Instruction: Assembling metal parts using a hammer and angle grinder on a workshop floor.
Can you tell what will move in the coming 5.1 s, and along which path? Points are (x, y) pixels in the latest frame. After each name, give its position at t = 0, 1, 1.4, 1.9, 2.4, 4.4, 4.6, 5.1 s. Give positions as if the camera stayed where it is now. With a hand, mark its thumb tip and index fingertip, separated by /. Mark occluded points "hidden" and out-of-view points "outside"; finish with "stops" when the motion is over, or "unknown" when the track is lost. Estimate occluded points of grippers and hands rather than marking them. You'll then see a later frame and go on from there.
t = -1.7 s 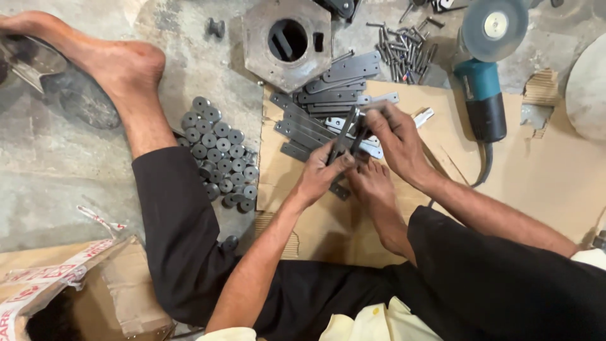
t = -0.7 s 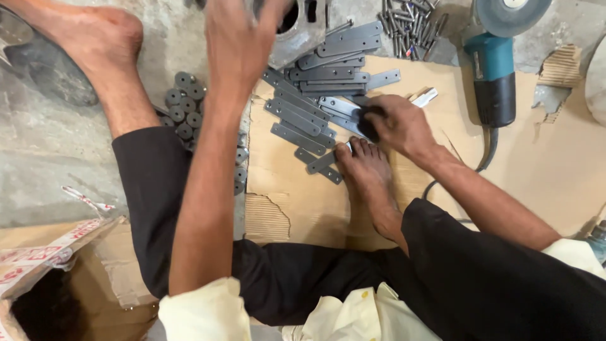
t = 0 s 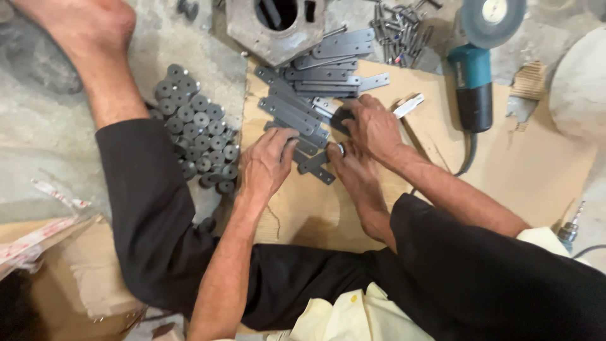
wooden-handled hammer: (417, 144) (417, 144) (417, 144) (417, 144) (417, 144) (417, 144) (417, 144) (369, 86)
grey metal strip with holes: (297, 143) (328, 139) (286, 90) (270, 61) (271, 59) (269, 49) stops
left hand: (292, 141)/(293, 132) (317, 150)/(320, 129) (287, 115)/(294, 108) (271, 67)/(289, 69) (253, 55)/(289, 66) (275, 57)/(289, 71) stops
right hand: (347, 123)/(349, 108) (349, 147)/(343, 136) (376, 34)/(384, 8) (374, 31)/(378, 27) (369, 29)/(373, 21) unknown

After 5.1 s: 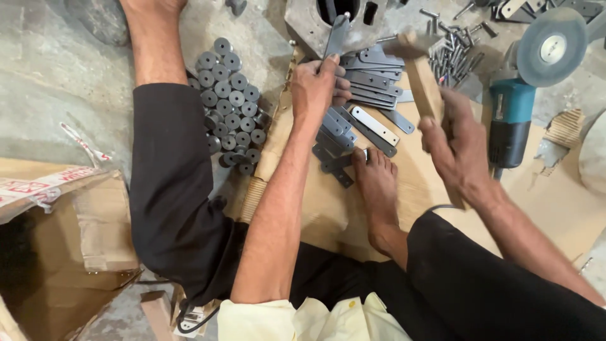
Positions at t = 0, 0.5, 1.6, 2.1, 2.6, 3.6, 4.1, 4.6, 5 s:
wooden-handled hammer: (431, 104) (423, 64) (406, 60) (372, 58) (398, 58) (459, 173) stops
grey metal strip with holes: (334, 43) (333, 41) (334, 46) (331, 44) (338, 42) outside (336, 129) (324, 145) (337, 143)
steel rivet pin: (347, 16) (345, 15) (341, 22) (343, 21) (345, 19) (348, 78) (349, 112) (335, 117) (351, 121)
left hand: (334, 54)/(343, 73) (333, 51)/(342, 72) (334, 52)/(342, 73) (336, 52)/(345, 73) (336, 53)/(347, 75) (285, 28)/(273, 23) (349, 134)/(337, 119) (310, 139)/(329, 164) (326, 139)/(339, 163)
right hand: (428, 122)/(436, 98) (408, 67)/(416, 31) (398, 79)/(405, 76) (395, 81)/(407, 85) (397, 80)/(412, 86) (460, 145)/(475, 131) (358, 127)/(354, 116) (374, 121)/(363, 105) (376, 124)/(367, 103)

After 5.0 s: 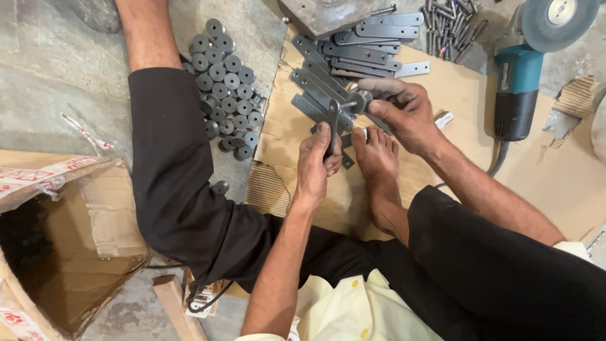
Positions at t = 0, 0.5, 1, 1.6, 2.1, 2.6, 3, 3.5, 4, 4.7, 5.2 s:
grey metal strip with holes: (332, 128) (345, 125) (340, 124) (345, 98) (332, 37) (329, 37) (330, 40) (330, 41) (332, 32) (334, 41) (333, 42)
shiny metal strip with holes: (370, 107) (370, 107) (370, 107) (370, 107) (370, 107) (370, 107) (360, 106) (363, 107) (364, 90) (352, 41) (357, 43)
grey spool-shaped roller: (360, 101) (366, 110) (353, 101) (355, 63) (342, 15) (338, 17) (339, 14) (339, 12) (340, 9) hidden hidden
steel rivet pin: (347, 105) (352, 112) (348, 104) hidden hidden hidden hidden hidden (341, 7) hidden hidden
left hand: (321, 125)/(335, 148) (332, 124)/(339, 149) (327, 122)/(345, 149) (333, 83)/(350, 105) (326, 41)/(337, 61) (327, 40)/(336, 62) (326, 42)/(335, 63) (326, 42)/(335, 63) (327, 41)/(336, 63) (330, 46)/(333, 60) (330, 47)/(334, 59)
right hand: (372, 106)/(362, 85) (373, 110)/(369, 93) (358, 115)/(358, 93) (355, 73)/(356, 46) (375, 99)/(377, 87) (391, 97)/(385, 95) (370, 115)/(374, 104) (370, 116)/(373, 107) (377, 85)/(374, 82) (352, 28)/(357, 37) (355, 30)/(367, 31)

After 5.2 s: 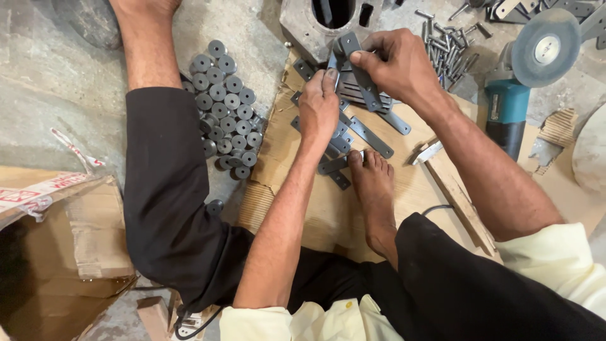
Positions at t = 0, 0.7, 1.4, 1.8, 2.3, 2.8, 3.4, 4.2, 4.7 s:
wooden-handled hammer: (454, 194) (454, 194) (454, 194) (438, 187) (412, 105) (394, 72) (418, 101) (420, 195) (420, 195)
teal angle grinder: (508, 102) (508, 102) (508, 102) (508, 102) (508, 102) (508, 102) (508, 102) (512, 101) (501, 92)
grey metal strip with holes: (332, 64) (330, 68) (327, 61) (328, 64) (328, 63) (324, 59) (320, 58) (315, 58) hidden
shiny metal strip with holes: (361, 72) (330, 73) (329, 61) (325, 64) (333, 64) (331, 61) (325, 62) (328, 74) (329, 72)
left hand: (330, 70)/(333, 80) (323, 70)/(325, 68) (334, 73)/(338, 95) (338, 74)/(336, 96) (337, 73)/(335, 95) (335, 74)/(332, 96) (328, 71)/(327, 104) (302, 60)/(298, 85) (302, 83)/(308, 94)
right hand: (355, 56)/(366, 57) (341, 55)/(346, 69) (354, 72)/(354, 81) (428, 180)/(447, 162) (409, 107)/(420, 76) (401, 61)/(412, 39) (406, 97)/(425, 68) (494, 136)/(506, 129) (531, 90)/(478, 96)

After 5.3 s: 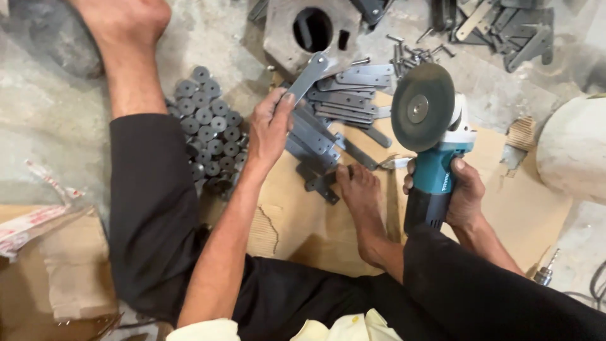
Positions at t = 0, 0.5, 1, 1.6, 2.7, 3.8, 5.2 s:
teal angle grinder: (436, 166) (430, 142) (413, 90) (403, 90) (408, 88) (400, 95) (501, 138)
left hand: (290, 96)/(300, 103) (288, 94)/(295, 102) (289, 94)/(296, 102) (292, 94)/(294, 99) (291, 94)/(295, 102) (289, 93)/(295, 102) (303, 95)/(306, 101)
right hand: (461, 160)/(421, 150) (431, 138)/(428, 129) (398, 115)/(442, 84) (386, 118)/(426, 85) (388, 114)/(425, 73) (386, 120)/(426, 89) (501, 151)/(473, 151)

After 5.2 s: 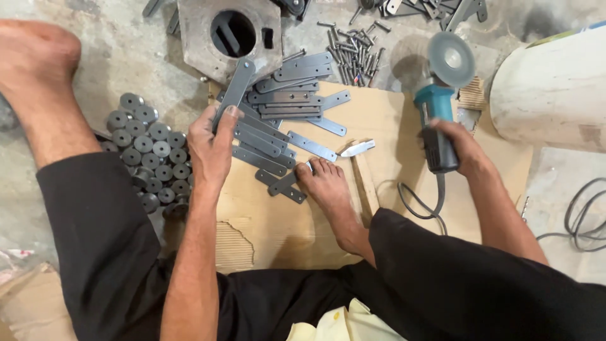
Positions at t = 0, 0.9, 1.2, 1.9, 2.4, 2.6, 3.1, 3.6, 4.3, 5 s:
wooden-handled hammer: (365, 185) (365, 180) (382, 146) (311, 91) (349, 75) (388, 80) (312, 97) (352, 69) (332, 79) (316, 91)
teal angle grinder: (437, 106) (413, 83) stops
left hand: (231, 109)/(238, 114) (221, 108)/(235, 118) (226, 110)/(237, 120) (227, 109)/(238, 121) (224, 110)/(236, 120) (224, 108)/(235, 122) (225, 107)/(237, 123) (229, 109)/(236, 124) stops
right hand: (446, 115)/(423, 120) (373, 176)/(378, 165) (373, 161)/(376, 144) (332, 114)/(343, 103) (337, 98)/(341, 93) (364, 99)/(360, 93) (329, 114)/(339, 97) (343, 99)/(350, 96) (333, 116)/(344, 104) (332, 113)/(343, 109)

